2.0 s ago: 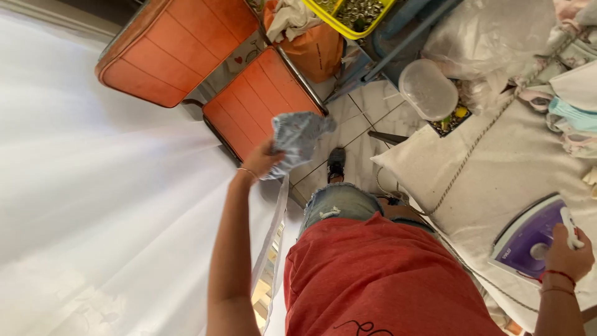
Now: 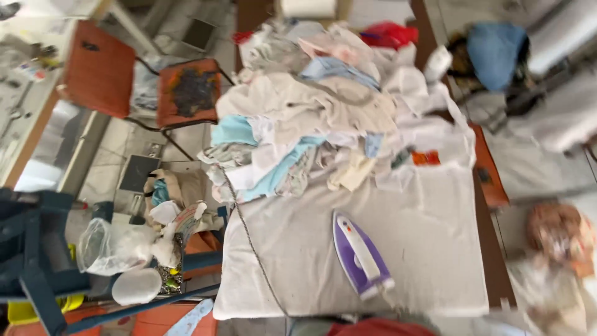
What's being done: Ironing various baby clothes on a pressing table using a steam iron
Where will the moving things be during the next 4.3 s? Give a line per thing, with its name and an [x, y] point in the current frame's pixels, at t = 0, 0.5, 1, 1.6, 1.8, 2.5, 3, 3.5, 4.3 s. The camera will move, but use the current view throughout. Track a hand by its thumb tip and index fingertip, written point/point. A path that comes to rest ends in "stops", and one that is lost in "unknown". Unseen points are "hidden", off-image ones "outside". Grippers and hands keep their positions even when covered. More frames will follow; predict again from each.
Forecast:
purple and white steam iron: [361, 257] [361, 257] [361, 257] [361, 257] [361, 257] [417, 249] [436, 248] [455, 248] [455, 248]
light blue printed baby shirt with white lining: [338, 72] [338, 72] [338, 72] [338, 72] [338, 72] [376, 83] [433, 203] [378, 253] [351, 232]
cream fleece baby garment with snaps: [308, 105] [308, 105] [308, 105] [331, 102] [311, 105] [295, 88] stops

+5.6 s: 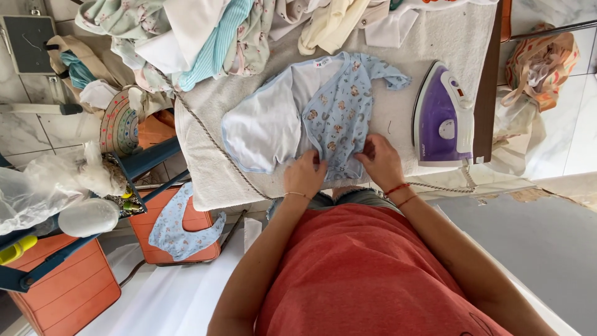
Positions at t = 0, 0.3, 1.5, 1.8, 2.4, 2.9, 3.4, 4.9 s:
purple and white steam iron: [445, 118] [445, 118] [445, 118] [445, 118] [445, 118] [445, 118] [433, 119] [341, 135]
light blue printed baby shirt with white lining: [312, 117] [318, 120] [324, 126] [326, 117] [323, 111] [323, 116] [318, 118] [307, 120]
left hand: [325, 163]/[316, 158] [320, 163]/[310, 166] [281, 91]/[272, 86] [294, 89]/[291, 86] [345, 118]/[341, 115] [370, 162]/[372, 122] [348, 179]/[360, 167] [279, 132]/[277, 111]
right hand: [354, 156]/[365, 141] [377, 157]/[385, 145] [386, 67]/[387, 63] [388, 58]/[389, 51] [379, 143]/[380, 132] [396, 143]/[391, 142] [442, 126]/[468, 96] [342, 135]/[360, 104]

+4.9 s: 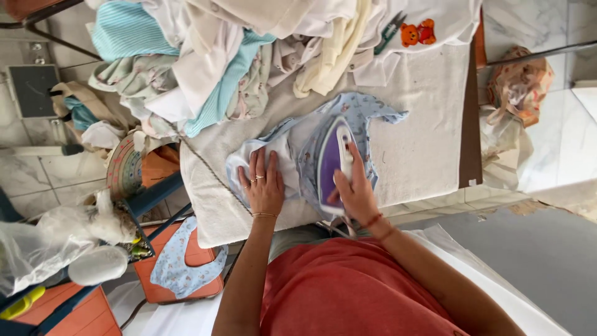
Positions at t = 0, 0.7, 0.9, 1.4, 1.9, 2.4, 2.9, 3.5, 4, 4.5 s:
purple and white steam iron: [336, 166] [342, 152] [322, 166] [351, 165] [329, 185] [326, 181] [341, 182] [349, 177] [352, 176] [353, 167]
left hand: [278, 170]/[274, 151] [276, 170]/[273, 153] [275, 161]/[270, 145] [281, 146]/[262, 137] [266, 139]/[257, 137] stops
right hand: [337, 171]/[351, 141] [344, 159]/[357, 131] [323, 166]/[342, 141] [346, 170]/[349, 140] [334, 194]/[318, 173] [329, 195]/[307, 174] [342, 203]/[319, 192] [359, 199]/[331, 200] [358, 201]/[334, 196] [351, 187]/[331, 174]

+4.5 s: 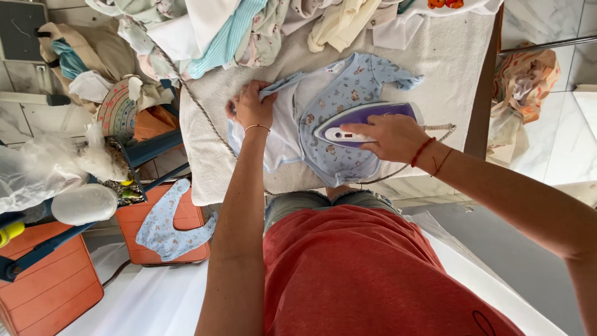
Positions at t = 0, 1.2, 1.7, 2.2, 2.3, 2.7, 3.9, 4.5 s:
purple and white steam iron: [367, 128] [361, 116] [379, 135] [457, 134] [471, 128] [540, 54] stops
light blue printed baby shirt with white lining: [312, 117] [314, 112] [317, 115] [330, 110] [333, 107] [333, 107] [336, 107] [328, 104]
green thread snips: [406, 5] [406, 5] [406, 5] [406, 5] [406, 5] [406, 5] [406, 5] outside
left hand: [274, 96]/[267, 89] [274, 97]/[268, 89] [275, 97]/[269, 89] [293, 126]/[293, 116] [313, 134]/[313, 131] [368, 111]/[372, 101] [388, 104]/[388, 60] [380, 53]/[372, 38]
right hand: [362, 149]/[343, 134] [347, 142]/[333, 116] [379, 168]/[353, 160] [449, 154]/[458, 125] [458, 144]/[473, 116] [453, 77]/[462, 64] [444, 45]/[445, 31] outside

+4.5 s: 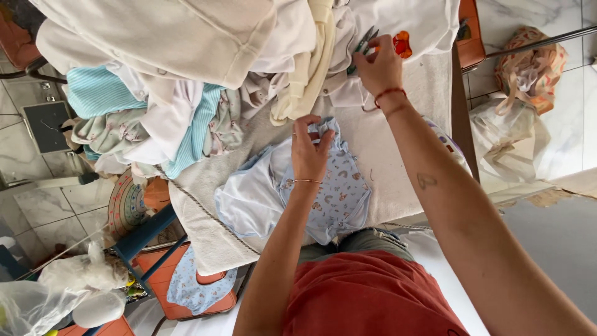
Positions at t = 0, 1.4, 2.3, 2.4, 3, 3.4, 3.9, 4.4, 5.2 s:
purple and white steam iron: [445, 145] [445, 145] [445, 145] [445, 145] [445, 145] [445, 145] [445, 145] [445, 145] [397, 172]
green thread snips: [362, 49] [349, 154] [364, 150] [366, 149] [398, 125] [431, 54] stops
left hand: [331, 132]/[319, 122] [323, 146]/[325, 156] [331, 144]/[331, 153] [331, 144]/[332, 152] [344, 142]/[342, 144] [344, 123]/[360, 117] [352, 159]/[354, 123] [362, 163]/[358, 121] [344, 133]/[353, 109]
right hand: [360, 54]/[369, 49] [337, 146]/[335, 148] [356, 151]/[363, 156] [358, 151]/[364, 156] [392, 128]/[392, 135] [432, 71]/[432, 60] [399, 108]/[397, 100] [404, 119]/[406, 80] [401, 159]/[414, 135]

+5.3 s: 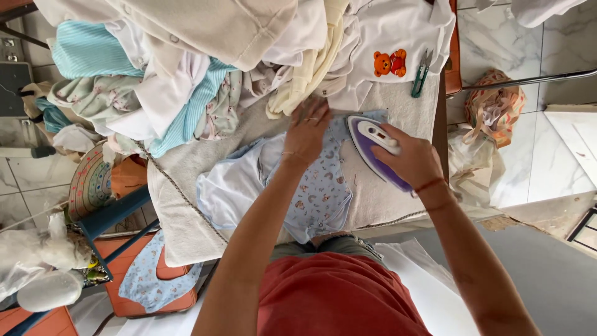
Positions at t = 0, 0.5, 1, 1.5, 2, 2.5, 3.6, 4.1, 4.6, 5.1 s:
purple and white steam iron: [382, 154] [352, 143] [342, 142] [363, 160] [360, 243] stops
light blue printed baby shirt with white lining: [283, 185] [283, 185] [283, 185] [283, 185] [277, 189] [275, 196] [303, 151] [323, 141] [297, 157] [298, 153]
left hand: [321, 128]/[332, 110] [297, 143]/[298, 121] [296, 143]/[296, 123] [269, 161]/[261, 142] [208, 194]/[197, 189] [220, 203]/[210, 204] [278, 196]/[272, 189] [282, 165]/[274, 161] [285, 206]/[270, 206] [299, 207]/[287, 202]
right hand: [377, 149]/[386, 126] [362, 141]/[361, 113] [343, 133]/[353, 108] [370, 127]/[390, 111] [396, 158]/[445, 134] [298, 144]/[298, 129] [336, 192]/[347, 183] [391, 159]/[407, 154] [334, 201]/[331, 186] [412, 179]/[414, 178]

